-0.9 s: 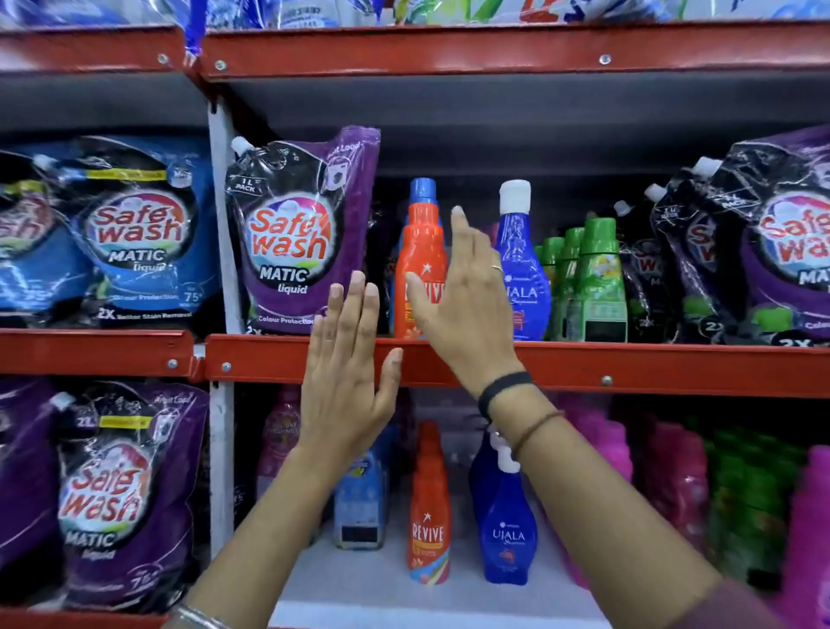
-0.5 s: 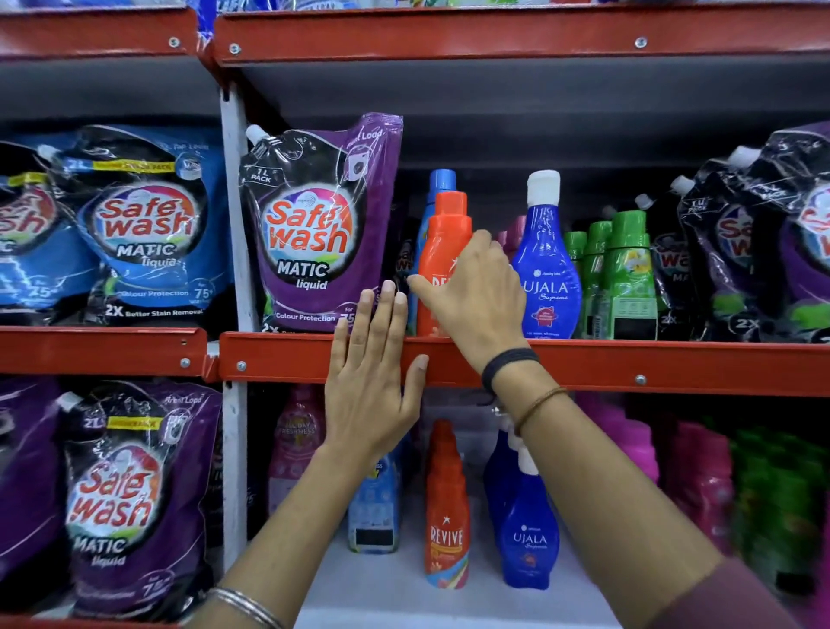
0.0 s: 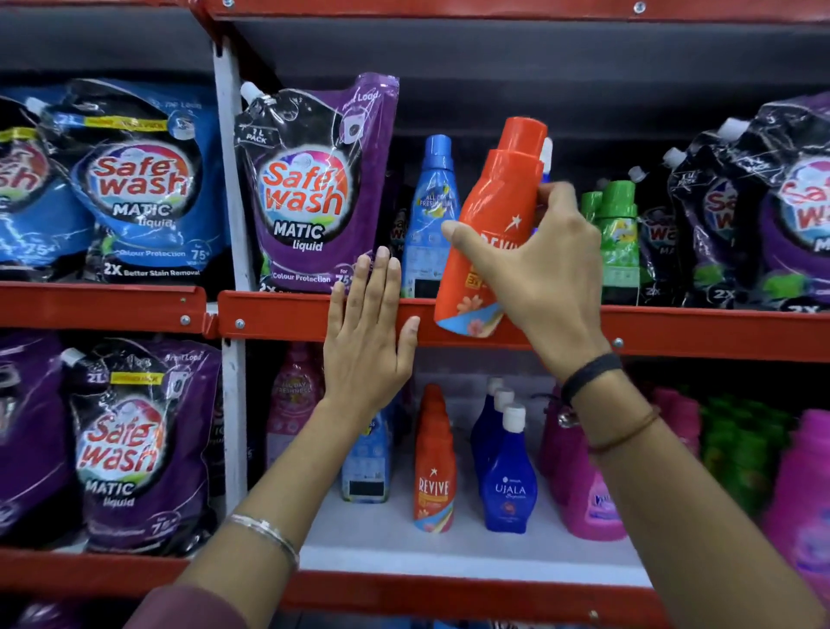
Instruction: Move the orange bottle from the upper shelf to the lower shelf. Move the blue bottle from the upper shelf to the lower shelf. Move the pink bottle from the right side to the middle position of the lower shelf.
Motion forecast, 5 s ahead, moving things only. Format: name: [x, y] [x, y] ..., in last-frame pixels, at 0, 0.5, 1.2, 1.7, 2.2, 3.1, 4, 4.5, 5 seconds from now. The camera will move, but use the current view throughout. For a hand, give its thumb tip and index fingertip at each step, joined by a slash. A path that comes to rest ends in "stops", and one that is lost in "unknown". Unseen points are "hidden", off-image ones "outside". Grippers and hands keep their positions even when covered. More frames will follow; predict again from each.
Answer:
orange Revive bottle: [492, 231] [456, 446] [434, 505] stops
blue Ujala bottle: [545, 175] [545, 175] [545, 175] [545, 175] [545, 175] [603, 335] [525, 498] [532, 505] [532, 505]
left hand: [409, 314]/[388, 258] [409, 316]/[387, 263] [407, 314]/[385, 263] [420, 316]/[397, 262] [473, 310]/[450, 260] [480, 318]/[456, 268] [477, 317]/[457, 268] [506, 324]/[478, 269] [561, 317]/[536, 260]
right hand: [447, 215]/[521, 194] [424, 438]/[479, 408] [405, 504]/[454, 480] [468, 419]/[512, 400] [483, 249]/[570, 208] [533, 357]/[616, 321] [490, 522]/[548, 495] [596, 501]/[636, 487] [774, 490]/outside

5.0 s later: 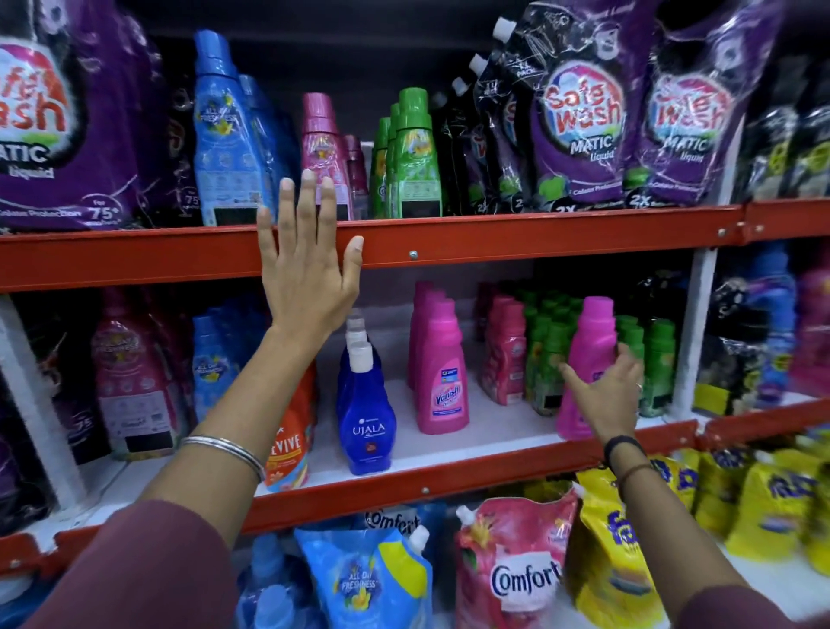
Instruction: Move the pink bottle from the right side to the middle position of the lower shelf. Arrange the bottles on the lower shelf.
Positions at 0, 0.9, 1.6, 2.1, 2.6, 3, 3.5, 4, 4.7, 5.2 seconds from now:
pink Vanish bottle: [589, 370] [507, 353] [446, 386] stops
left hand: [355, 236]/[322, 179] [358, 239]/[328, 186] [354, 241]/[326, 189] [384, 305]/[365, 254] [436, 405]/[421, 382] [440, 401]/[429, 379] [409, 413]/[404, 379] [327, 417]/[340, 403] [230, 441]/[239, 407] [217, 430]/[255, 409]
right hand: [561, 367]/[618, 349] [483, 366]/[533, 351] [424, 395]/[478, 378] [464, 369]/[481, 380] [504, 390]/[484, 390] [507, 395]/[475, 390] [495, 413]/[465, 398] [410, 406]/[379, 408] [339, 436]/[326, 417] [317, 421]/[300, 420]

